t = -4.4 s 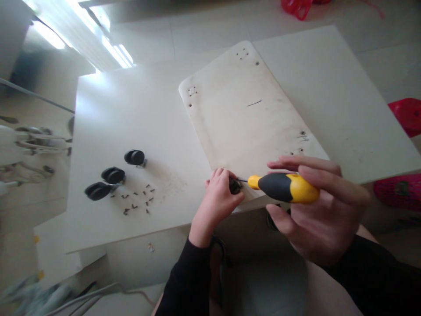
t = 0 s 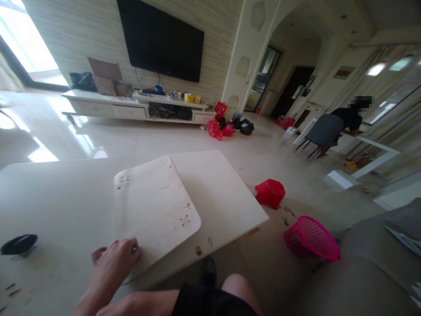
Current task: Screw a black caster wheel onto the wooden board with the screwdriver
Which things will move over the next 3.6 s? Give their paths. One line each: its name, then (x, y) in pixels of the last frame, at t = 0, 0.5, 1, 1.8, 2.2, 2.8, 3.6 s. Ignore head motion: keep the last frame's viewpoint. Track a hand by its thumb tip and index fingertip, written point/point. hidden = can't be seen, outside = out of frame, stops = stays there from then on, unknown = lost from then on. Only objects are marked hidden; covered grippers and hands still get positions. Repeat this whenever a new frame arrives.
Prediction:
black caster wheel: (135, 249) (134, 249) (129, 249) (97, 269) (102, 257) (106, 253) (93, 249)
left hand: (137, 246)/(138, 255) (134, 247)/(134, 255) (131, 247)/(131, 253) (95, 258)/(95, 262) (86, 264)/(87, 265) (56, 276)/(52, 271) (90, 260)/(84, 254)

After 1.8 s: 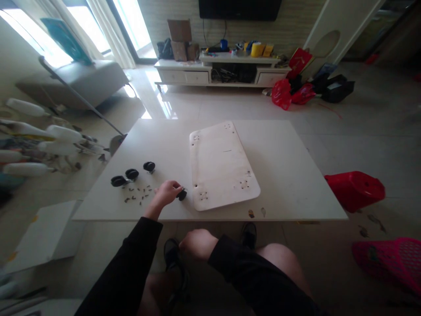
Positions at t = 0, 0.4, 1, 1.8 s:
black caster wheel: (182, 195) (184, 188) (186, 187) (179, 182)
left hand: (182, 187)/(181, 190) (177, 189)/(177, 190) (164, 189)/(162, 186) (179, 188)/(176, 183)

